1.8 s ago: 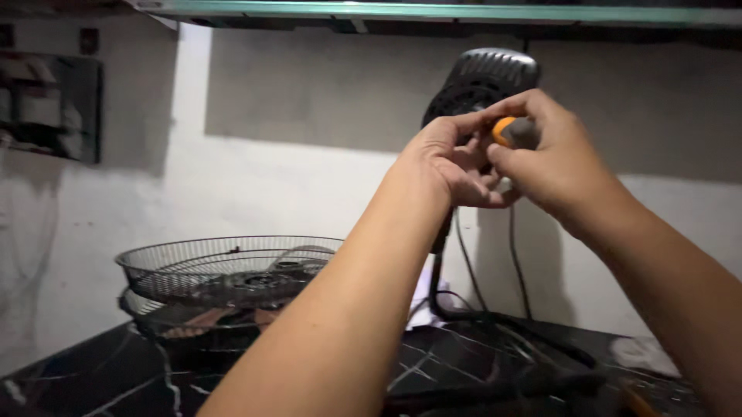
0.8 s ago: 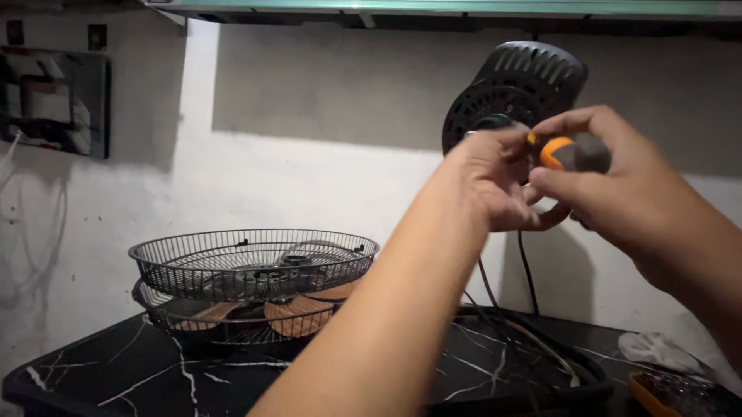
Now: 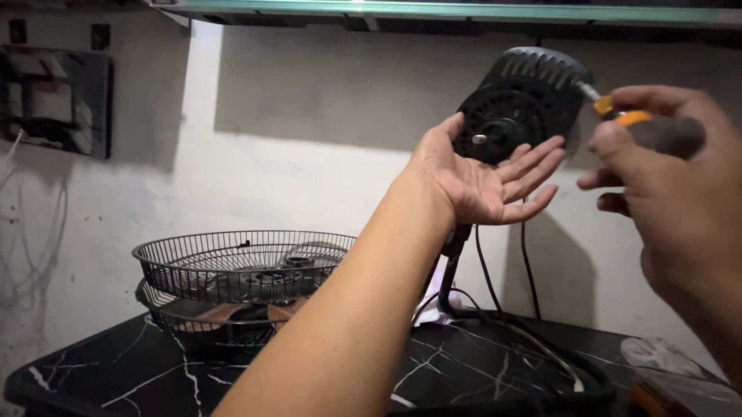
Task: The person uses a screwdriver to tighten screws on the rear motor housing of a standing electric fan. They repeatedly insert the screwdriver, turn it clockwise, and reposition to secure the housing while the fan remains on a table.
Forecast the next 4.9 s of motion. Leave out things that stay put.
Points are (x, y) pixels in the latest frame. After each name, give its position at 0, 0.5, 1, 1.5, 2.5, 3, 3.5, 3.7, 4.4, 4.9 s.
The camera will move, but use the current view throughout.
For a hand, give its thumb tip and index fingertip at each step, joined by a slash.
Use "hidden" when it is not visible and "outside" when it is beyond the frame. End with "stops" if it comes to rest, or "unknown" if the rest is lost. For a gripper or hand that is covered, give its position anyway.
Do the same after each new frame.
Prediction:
orange and grey screwdriver: (640, 125) (651, 99) (655, 112) (617, 120) (593, 114) (571, 125) (580, 124) (586, 128) (598, 125) (586, 140)
black fan motor on stand: (517, 112) (521, 122) (536, 131) (540, 126) (520, 125) (504, 129) (505, 125) (505, 133) (523, 123) (513, 128)
left hand: (459, 118)/(528, 141) (448, 137)/(547, 179) (489, 153)/(555, 183) (507, 150)/(571, 179) (546, 108)/(602, 130) (559, 126)/(569, 108) (552, 120)/(588, 121) (558, 133)/(578, 135) (571, 119)/(590, 131) (572, 131)/(590, 138)
right hand: (599, 135)/(621, 103) (611, 109)/(612, 89) (615, 116)/(608, 100) (584, 132)/(574, 119) (567, 135)/(586, 99) (540, 139)/(575, 119) (555, 134)/(588, 119) (553, 138)/(585, 121) (563, 136)/(596, 119) (557, 143)/(586, 125)

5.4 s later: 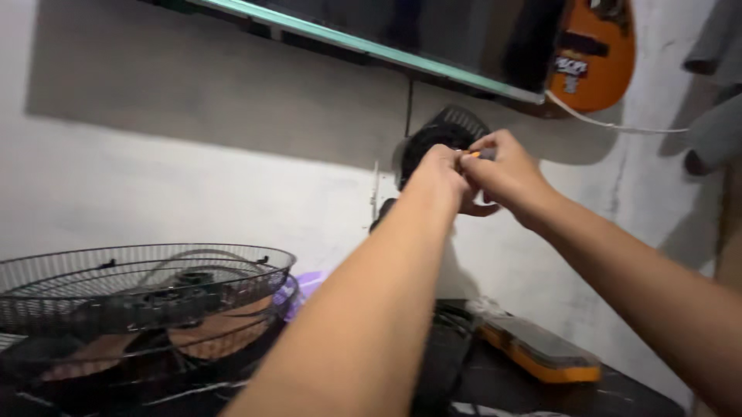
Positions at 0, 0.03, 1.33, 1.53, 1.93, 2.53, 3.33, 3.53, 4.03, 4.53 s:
orange and grey screwdriver: (478, 154) (478, 153) (478, 150) (476, 151) (472, 152) (472, 148) (469, 145) (481, 138) (484, 148) (485, 143)
black fan motor on stand: (438, 139) (437, 140) (435, 137) (433, 136) (427, 139) (427, 139) (420, 137) (425, 139) (429, 139) (431, 138)
left hand: (463, 149)/(478, 150) (462, 149)/(476, 151) (459, 142)/(469, 151) (456, 141)/(460, 156) (448, 145)/(457, 154) (436, 135)/(449, 157) (446, 141)/(454, 146) (455, 142)/(461, 144) (461, 135)/(465, 149) (445, 138)/(462, 155)

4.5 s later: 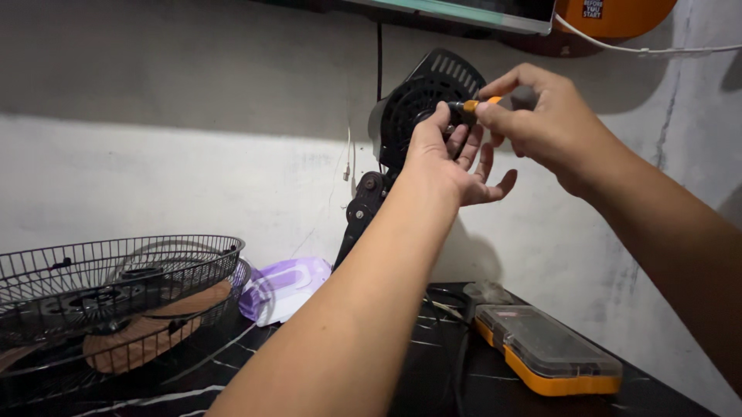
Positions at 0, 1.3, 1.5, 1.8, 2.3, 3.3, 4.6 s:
orange and grey screwdriver: (496, 103) (484, 102) stops
black fan motor on stand: (425, 104) (415, 106) stops
left hand: (443, 102)/(467, 122) (457, 99)/(465, 105) (456, 105)/(467, 106) (453, 105)/(470, 105) (451, 103)/(467, 102) (453, 101)/(465, 99) (455, 100)/(466, 95)
right hand: (481, 113)/(484, 102) (464, 112)/(468, 100) (466, 115)/(468, 103) (461, 111)/(465, 100) (459, 114)/(465, 103) (456, 111)/(463, 100) (462, 111)/(465, 100)

